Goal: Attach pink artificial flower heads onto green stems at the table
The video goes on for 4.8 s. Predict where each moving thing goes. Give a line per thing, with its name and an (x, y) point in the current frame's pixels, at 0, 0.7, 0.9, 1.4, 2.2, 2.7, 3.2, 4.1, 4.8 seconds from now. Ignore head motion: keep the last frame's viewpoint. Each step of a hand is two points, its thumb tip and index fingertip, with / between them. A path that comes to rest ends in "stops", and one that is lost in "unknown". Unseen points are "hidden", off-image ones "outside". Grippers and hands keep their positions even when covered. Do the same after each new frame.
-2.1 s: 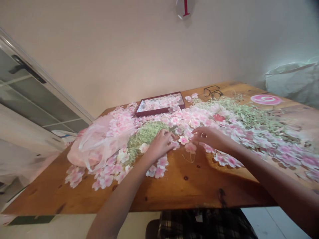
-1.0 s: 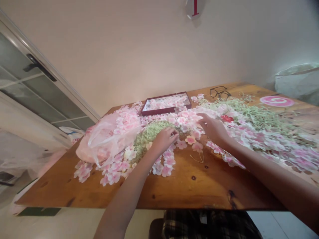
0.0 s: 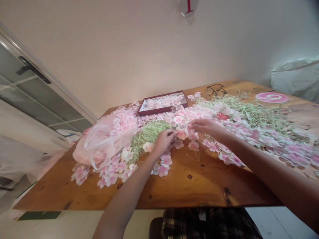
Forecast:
pink flower head: (189, 126) (186, 130) (189, 126) (185, 132) (181, 128) (169, 126) (158, 122) (164, 123) (167, 124)
left hand: (178, 132)/(179, 136) (174, 130)/(175, 129) (176, 130)/(176, 130) (183, 134)/(183, 130) (180, 131)/(179, 131) (168, 126)/(167, 126) (156, 122)/(155, 121) (162, 124)/(161, 124) (167, 124)/(167, 124)
right hand: (191, 127)/(190, 129) (189, 130)/(189, 132) (190, 126)/(191, 129) (186, 133)/(184, 134) (184, 130)/(188, 135) (181, 130)/(181, 133) (167, 130)/(167, 132) (170, 122)/(171, 123) (172, 122)/(172, 122)

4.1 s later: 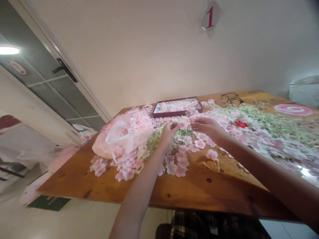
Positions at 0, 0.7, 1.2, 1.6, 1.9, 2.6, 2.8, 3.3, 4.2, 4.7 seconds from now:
green stem with pink blossoms: (209, 153) (209, 153) (209, 153) (209, 153) (209, 153) (209, 153) (203, 156) (203, 154) (205, 148) (205, 148)
pink flower head: (182, 124) (188, 124) (190, 124) (186, 128) (198, 127) (218, 132) (216, 132) (213, 136) (209, 138) hidden
left hand: (181, 124)/(179, 125) (188, 125)/(187, 125) (189, 125)/(189, 124) (194, 131)/(194, 130) (197, 130)/(196, 130) (210, 165)/(206, 163) (206, 156)/(208, 156) (206, 148)/(206, 149) (207, 143)/(208, 145) (204, 137)/(206, 136)
right hand: (192, 123)/(191, 124) (193, 123)/(193, 124) (192, 124)/(191, 128) (192, 129)/(187, 125) (198, 132)/(198, 131) (219, 133)/(219, 137) (218, 135)/(218, 137) (215, 138)/(217, 144) (212, 139)/(216, 146) (216, 139)/(215, 144)

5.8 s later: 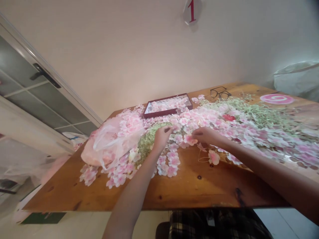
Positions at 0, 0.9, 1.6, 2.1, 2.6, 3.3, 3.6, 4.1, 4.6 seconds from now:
pink flower head: hidden (173, 142) (178, 134) (184, 128) (181, 126) (182, 128) (180, 128) (171, 127) (172, 125)
left hand: (176, 128)/(176, 131) (165, 125)/(164, 126) (168, 125)/(168, 125) (179, 127)/(178, 128) (180, 128)/(178, 123) (180, 128)/(180, 130) (178, 128)/(178, 129) (170, 126)/(169, 128) (170, 127)/(169, 128)
right hand: (192, 136)/(196, 140) (174, 145)/(172, 144) (182, 133)/(184, 134) (186, 127)/(189, 127) (186, 127)/(186, 132) (187, 126)/(186, 131) (187, 124)/(186, 131) (178, 131)/(178, 132) (180, 126)/(181, 127)

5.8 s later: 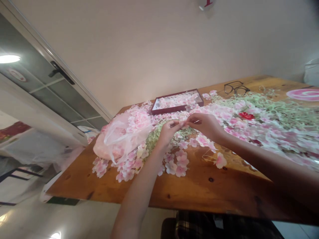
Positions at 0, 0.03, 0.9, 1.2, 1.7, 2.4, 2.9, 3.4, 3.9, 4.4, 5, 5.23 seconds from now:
green stem with pink blossoms: (211, 157) (211, 157) (211, 157) (211, 157) (211, 157) (208, 141) (203, 139) (205, 137) stops
pink flower head: (184, 123) (184, 123) (186, 122) (190, 124) (209, 104) (209, 129) (214, 125) (213, 126) (212, 124) (210, 130) stops
left hand: (185, 123)/(185, 124) (185, 123)/(185, 124) (188, 125)/(187, 125) (188, 124)/(187, 125) (207, 150)/(207, 148) (201, 132)/(203, 138) (197, 129)/(199, 130) (194, 127)/(195, 129) (198, 129)/(201, 132) (203, 131)/(204, 130) (202, 129)/(201, 130) (203, 131)/(201, 131)
right hand: (188, 124)/(187, 124) (188, 124)/(187, 124) (188, 122)/(186, 118) (188, 127)/(191, 128) (206, 106)/(206, 109) (211, 134)/(214, 139) (216, 125)/(215, 129) (213, 127)/(215, 131) (213, 126)/(215, 130) (211, 129)/(210, 134) (212, 128)/(211, 132) (209, 130)/(209, 134)

